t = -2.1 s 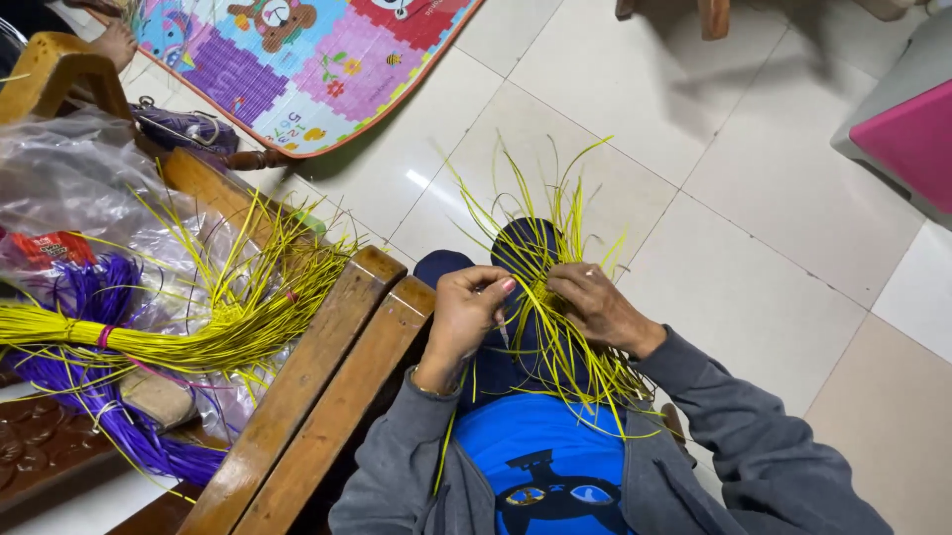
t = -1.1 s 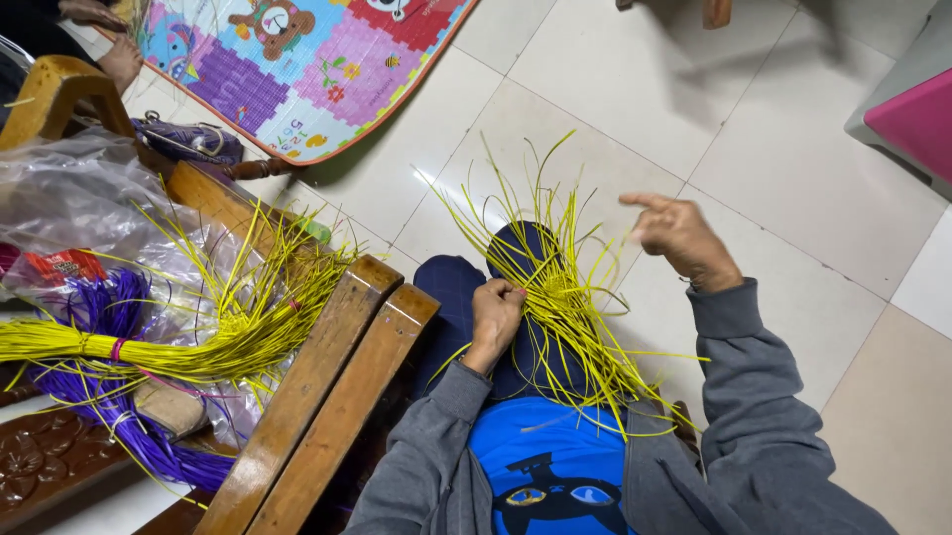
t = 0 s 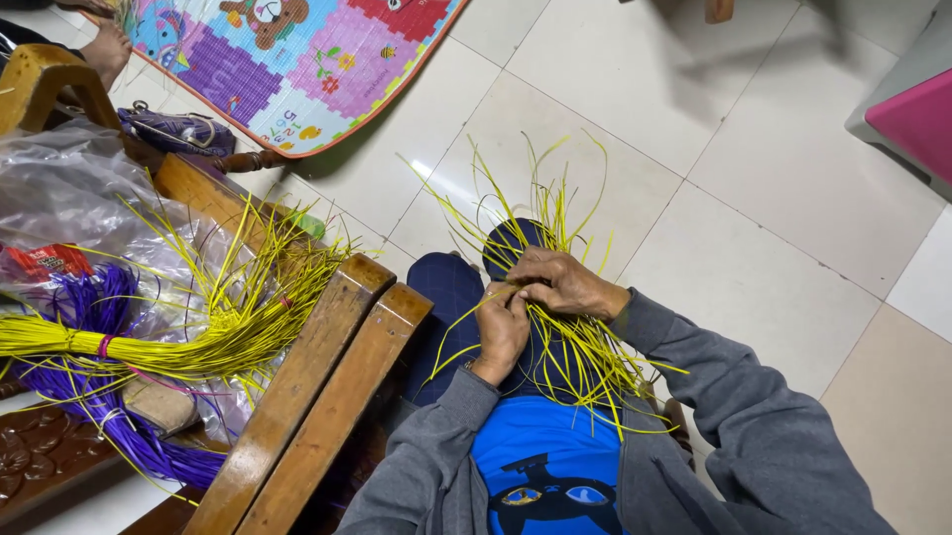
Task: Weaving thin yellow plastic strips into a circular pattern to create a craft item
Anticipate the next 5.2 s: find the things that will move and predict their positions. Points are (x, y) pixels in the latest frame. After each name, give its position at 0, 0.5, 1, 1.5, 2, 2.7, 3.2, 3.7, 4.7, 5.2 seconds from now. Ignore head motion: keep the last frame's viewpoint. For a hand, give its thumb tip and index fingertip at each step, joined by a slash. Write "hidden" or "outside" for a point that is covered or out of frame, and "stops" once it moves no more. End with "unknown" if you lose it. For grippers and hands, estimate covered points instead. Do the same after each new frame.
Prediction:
yellow plastic strip weaving: (547, 282) (549, 287) (549, 288) (550, 288) (548, 282) (556, 290) (554, 291) (554, 296) (559, 295) (566, 289)
right hand: (521, 291)/(508, 279) (542, 294)/(527, 291) (540, 296)/(527, 296) (532, 278)/(520, 276) (523, 296)/(535, 279) (541, 310)/(546, 312) (539, 343)/(534, 319) (540, 316)/(540, 286) (565, 315)/(558, 281) (568, 317)/(578, 286)

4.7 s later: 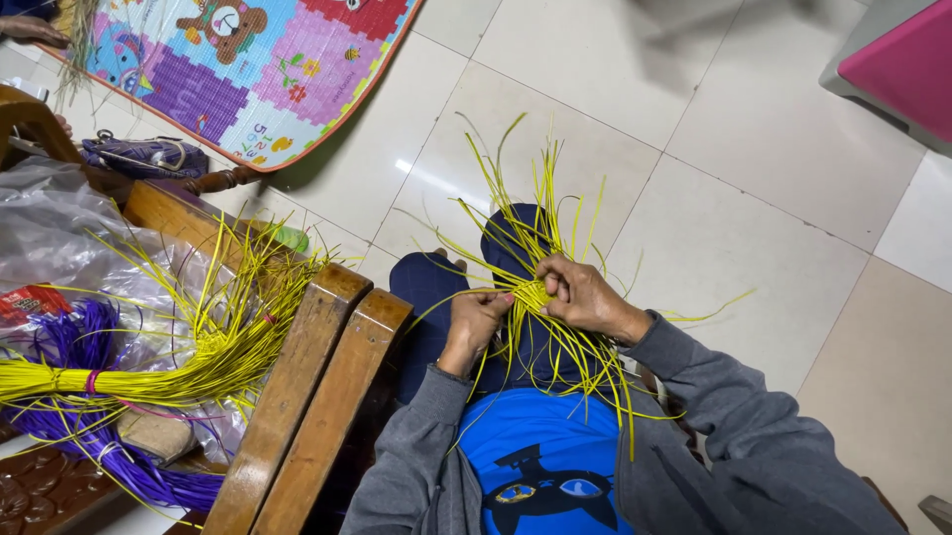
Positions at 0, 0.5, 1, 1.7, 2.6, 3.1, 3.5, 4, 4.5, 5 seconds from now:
left hand: (512, 298)/(509, 299) (510, 293)/(513, 292) (512, 291)/(517, 295) (522, 297)/(527, 298) (522, 299)/(529, 303) (521, 296)/(526, 296) (528, 294)/(530, 294) (525, 296)/(529, 295) (521, 308)/(526, 314) (511, 307)/(520, 312)
right hand: (547, 308)/(536, 274) (550, 309)/(556, 278) (558, 317)/(544, 303) (542, 276)/(549, 269) (539, 322)/(543, 324) (553, 303)/(551, 302) (556, 304)/(556, 315) (549, 295)/(549, 302) (506, 300)/(513, 314) (511, 292)/(494, 280)

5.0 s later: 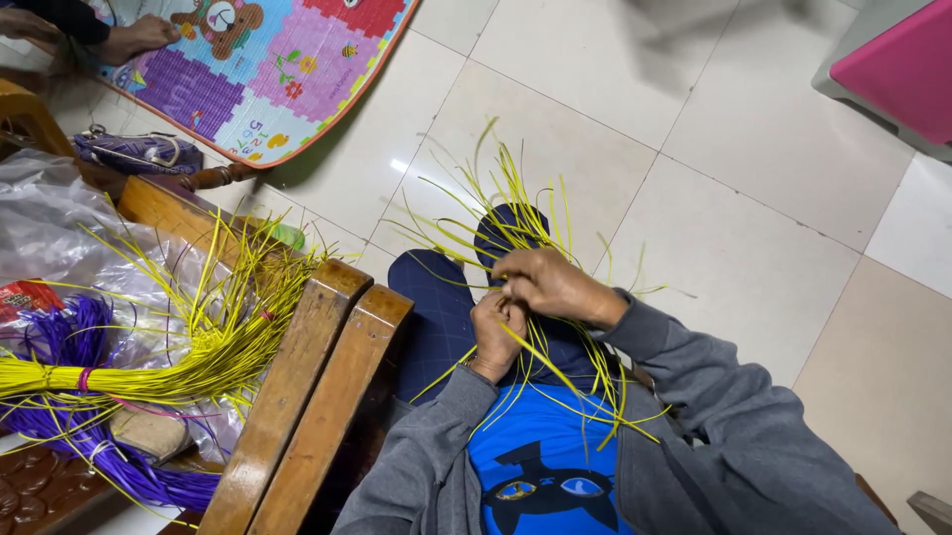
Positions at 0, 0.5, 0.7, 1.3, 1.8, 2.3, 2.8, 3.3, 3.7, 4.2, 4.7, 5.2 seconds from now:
right hand: (509, 287)/(492, 275) (537, 332)/(541, 333) (543, 331)/(535, 332) (552, 304)/(562, 305) (542, 302)/(549, 290) (544, 301)/(547, 306) (551, 296)/(558, 296) (545, 281)/(551, 286) (534, 276)/(516, 281) (532, 291)/(528, 289) (524, 279)/(517, 281) (525, 277)/(527, 278)

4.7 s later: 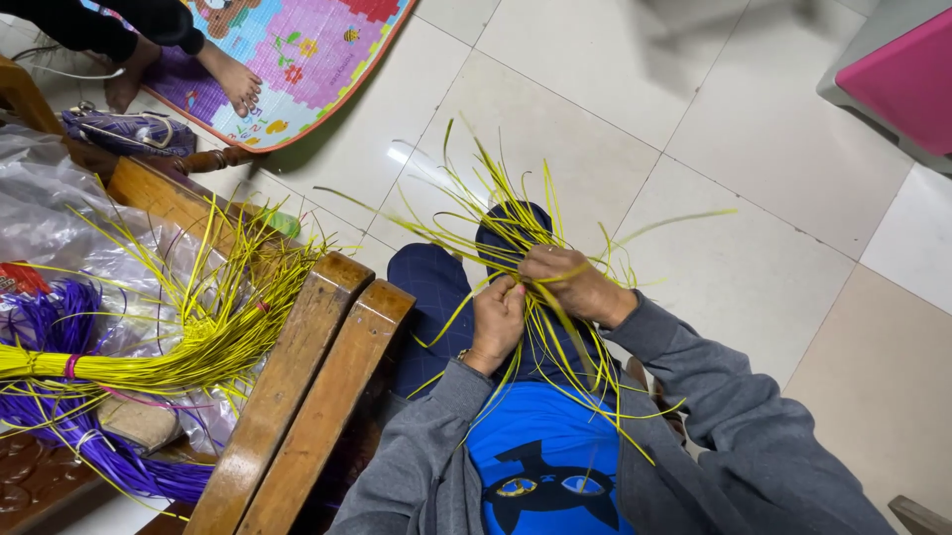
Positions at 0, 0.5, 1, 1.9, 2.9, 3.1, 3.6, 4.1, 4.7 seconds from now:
right hand: (525, 275)/(518, 276) (526, 273)/(528, 274) (525, 269)/(531, 271) (527, 264)/(524, 269) (525, 300)/(523, 302) (499, 322)/(491, 324) (516, 287)/(528, 287) (533, 298)/(524, 301) (518, 283)/(508, 279)

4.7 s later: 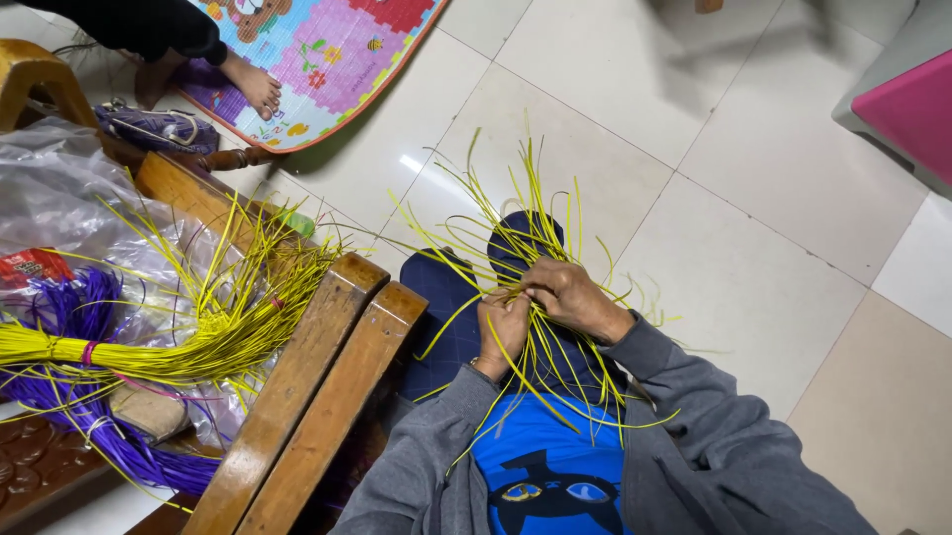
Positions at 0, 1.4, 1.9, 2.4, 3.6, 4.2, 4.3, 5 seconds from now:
left hand: (523, 299)/(531, 298) (530, 288)/(533, 289) (539, 287)/(535, 295) (527, 290)/(529, 293) (530, 285)/(534, 289) (532, 297)/(536, 296) (528, 295)/(531, 298) (537, 285)/(535, 293)
right hand: (531, 289)/(522, 285) (549, 287)/(548, 293) (573, 301)/(557, 317) (540, 293)/(533, 291) (549, 311)/(541, 311) (522, 283)/(512, 274) (530, 286)/(522, 268) (605, 324)/(603, 320)

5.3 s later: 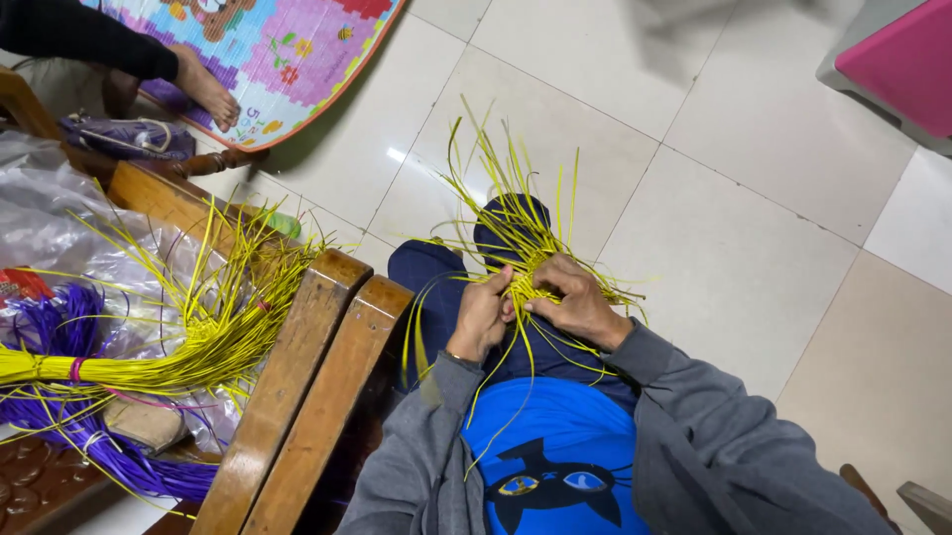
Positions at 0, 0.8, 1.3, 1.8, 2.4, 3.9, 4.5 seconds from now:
yellow plastic strip weaving: (533, 284) (548, 282) (553, 282) (571, 284) (557, 281) (541, 290) (544, 291)
left hand: (507, 268)/(509, 283) (529, 273)/(532, 272) (473, 330)/(481, 329) (535, 302)/(536, 289) (489, 311)/(485, 314) (525, 294)/(525, 304) (528, 295)/(527, 284)
right hand: (525, 303)/(534, 288) (526, 292)/(541, 274) (540, 289)/(549, 274) (559, 291)/(568, 278) (542, 292)/(545, 278) (520, 249)/(521, 222) (539, 291)/(531, 278)

